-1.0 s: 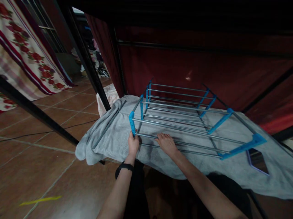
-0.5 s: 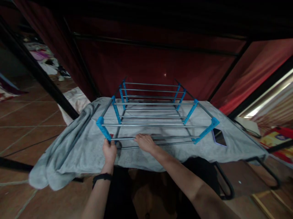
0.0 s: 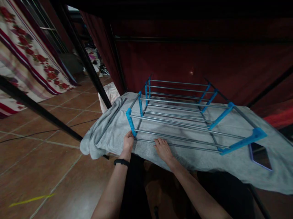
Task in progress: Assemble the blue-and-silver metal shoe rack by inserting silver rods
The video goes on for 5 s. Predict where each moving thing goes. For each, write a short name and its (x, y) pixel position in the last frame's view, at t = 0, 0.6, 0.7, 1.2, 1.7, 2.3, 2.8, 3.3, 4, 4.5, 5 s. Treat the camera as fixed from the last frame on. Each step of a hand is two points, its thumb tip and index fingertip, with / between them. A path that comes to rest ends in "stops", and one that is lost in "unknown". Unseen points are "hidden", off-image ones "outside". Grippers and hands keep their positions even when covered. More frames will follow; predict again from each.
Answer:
left hand: (135, 136)/(136, 132) (136, 139)/(137, 135) (136, 138)/(137, 134) (136, 138)/(137, 134) (136, 138)/(137, 135) (136, 136)/(137, 134) (136, 135)/(136, 134) (136, 135)/(136, 133) (108, 136)/(108, 134) (106, 137)/(105, 134) (111, 160)/(113, 160)
right hand: (156, 146)/(154, 142) (158, 141)/(154, 139) (158, 141)/(154, 139) (156, 142)/(153, 142) (155, 141)/(153, 141) (154, 140)/(152, 141) (153, 139)/(152, 140) (163, 149)/(158, 143) (169, 155)/(163, 149) (168, 155)/(163, 149) (172, 158)/(165, 154)

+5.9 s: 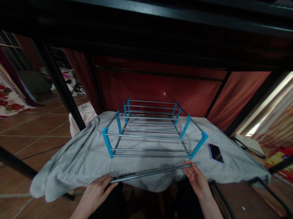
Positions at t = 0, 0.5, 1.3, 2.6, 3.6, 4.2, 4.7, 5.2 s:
silver metal rod: (156, 172) (155, 163) (155, 159) (154, 158) (146, 158) (144, 163) (147, 164) (139, 158)
left hand: (116, 184)/(114, 186) (113, 169)/(112, 168) (114, 158)/(111, 160) (117, 158)/(117, 158) (120, 159)/(119, 157) (134, 165)/(134, 162) (148, 164)/(147, 162) (156, 159)/(152, 154)
right hand: (191, 164)/(190, 163) (197, 157)/(197, 159) (195, 158)/(195, 159) (195, 158)/(196, 159) (184, 157)/(187, 158) (177, 162)/(179, 162) (175, 163)/(177, 164) (172, 161)/(171, 163)

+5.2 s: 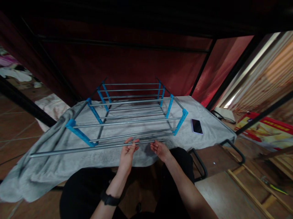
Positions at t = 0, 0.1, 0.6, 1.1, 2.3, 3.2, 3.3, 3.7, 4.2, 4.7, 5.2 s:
silver metal rod: (115, 145) (114, 143) (122, 101) (149, 139) (142, 146) (143, 148) (143, 148) (144, 148) (144, 147) (143, 147) (137, 145)
left hand: (136, 143)/(132, 138) (135, 142)/(131, 137) (134, 132)/(135, 126) (143, 143)/(147, 138) (126, 151)/(129, 149) (128, 153)/(133, 148) (128, 154)/(134, 148) (127, 155)/(134, 148) (127, 154)/(135, 147) (125, 154)/(131, 148) (112, 151)/(115, 150)
right hand: (155, 141)/(154, 142) (154, 141)/(153, 143) (154, 141)/(156, 148) (160, 139)/(159, 139) (166, 141)/(167, 141) (169, 142)/(169, 140) (168, 142)/(169, 140) (168, 142)/(169, 140) (167, 141)/(168, 140) (167, 140)/(168, 141) (165, 137)/(169, 140)

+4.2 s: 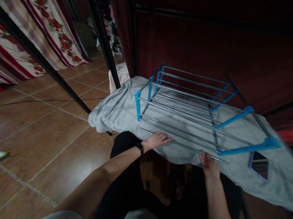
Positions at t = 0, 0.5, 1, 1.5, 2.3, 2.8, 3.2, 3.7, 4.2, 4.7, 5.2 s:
silver metal rod: (179, 144) (178, 143) (174, 138) (177, 138) (177, 135) (177, 136) (176, 136) (177, 136) (176, 135) (174, 137) (172, 137)
left hand: (162, 140)/(172, 139) (160, 139)/(166, 137) (152, 130)/(153, 130) (142, 128)/(141, 124) (135, 122)/(135, 119) (136, 122)/(136, 119) unknown
right hand: (206, 153)/(208, 153) (208, 152)/(209, 154) (209, 148)/(212, 155) (214, 149)/(213, 155) (223, 150)/(222, 151) (221, 149)/(220, 153) (220, 151)/(221, 151) (220, 151)/(222, 153) (221, 150)/(219, 155) (211, 149)/(214, 152) (210, 149)/(215, 154)

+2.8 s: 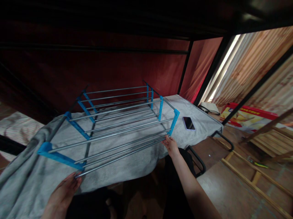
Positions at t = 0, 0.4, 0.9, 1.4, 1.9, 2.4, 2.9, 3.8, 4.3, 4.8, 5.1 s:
silver metal rod: (133, 152) (133, 152) (133, 152) (132, 151) (133, 154) (131, 155) (134, 156) (133, 152) (123, 150) (111, 140) (104, 140)
right hand: (165, 135)/(168, 138) (166, 137)/(167, 136) (166, 137)/(169, 137) (165, 136)/(168, 140) (163, 139)/(167, 139) (163, 140)/(167, 140) (164, 141)/(168, 141) (168, 134)/(171, 135) (167, 126)/(168, 125) (155, 115)/(159, 117) (154, 113)/(158, 116)

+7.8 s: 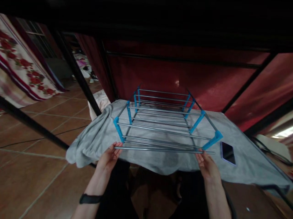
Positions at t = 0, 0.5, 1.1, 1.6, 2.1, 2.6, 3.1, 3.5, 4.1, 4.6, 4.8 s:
silver metal rod: (163, 150) (167, 153) (165, 152) (168, 149) (167, 149) (155, 150) (155, 152) (151, 151) (138, 137) (178, 142) (176, 153)
left hand: (116, 147)/(116, 144) (121, 147)/(121, 145) (123, 146)/(122, 143) (130, 140)/(129, 139) (135, 140)/(134, 140) (137, 147)/(136, 146) (147, 152)/(145, 150) (147, 151)/(145, 148) (157, 148)/(155, 143) (165, 156)/(169, 149) (162, 158)/(168, 152)
right hand: (204, 152)/(206, 156) (208, 157)/(210, 159) (208, 157)/(209, 159) (209, 158)/(211, 158) (210, 156)/(211, 157) (199, 156)/(200, 154) (199, 154)/(197, 152) (196, 154)/(198, 153) (177, 162)/(174, 165) (175, 163)/(172, 161) (181, 160)/(179, 158)

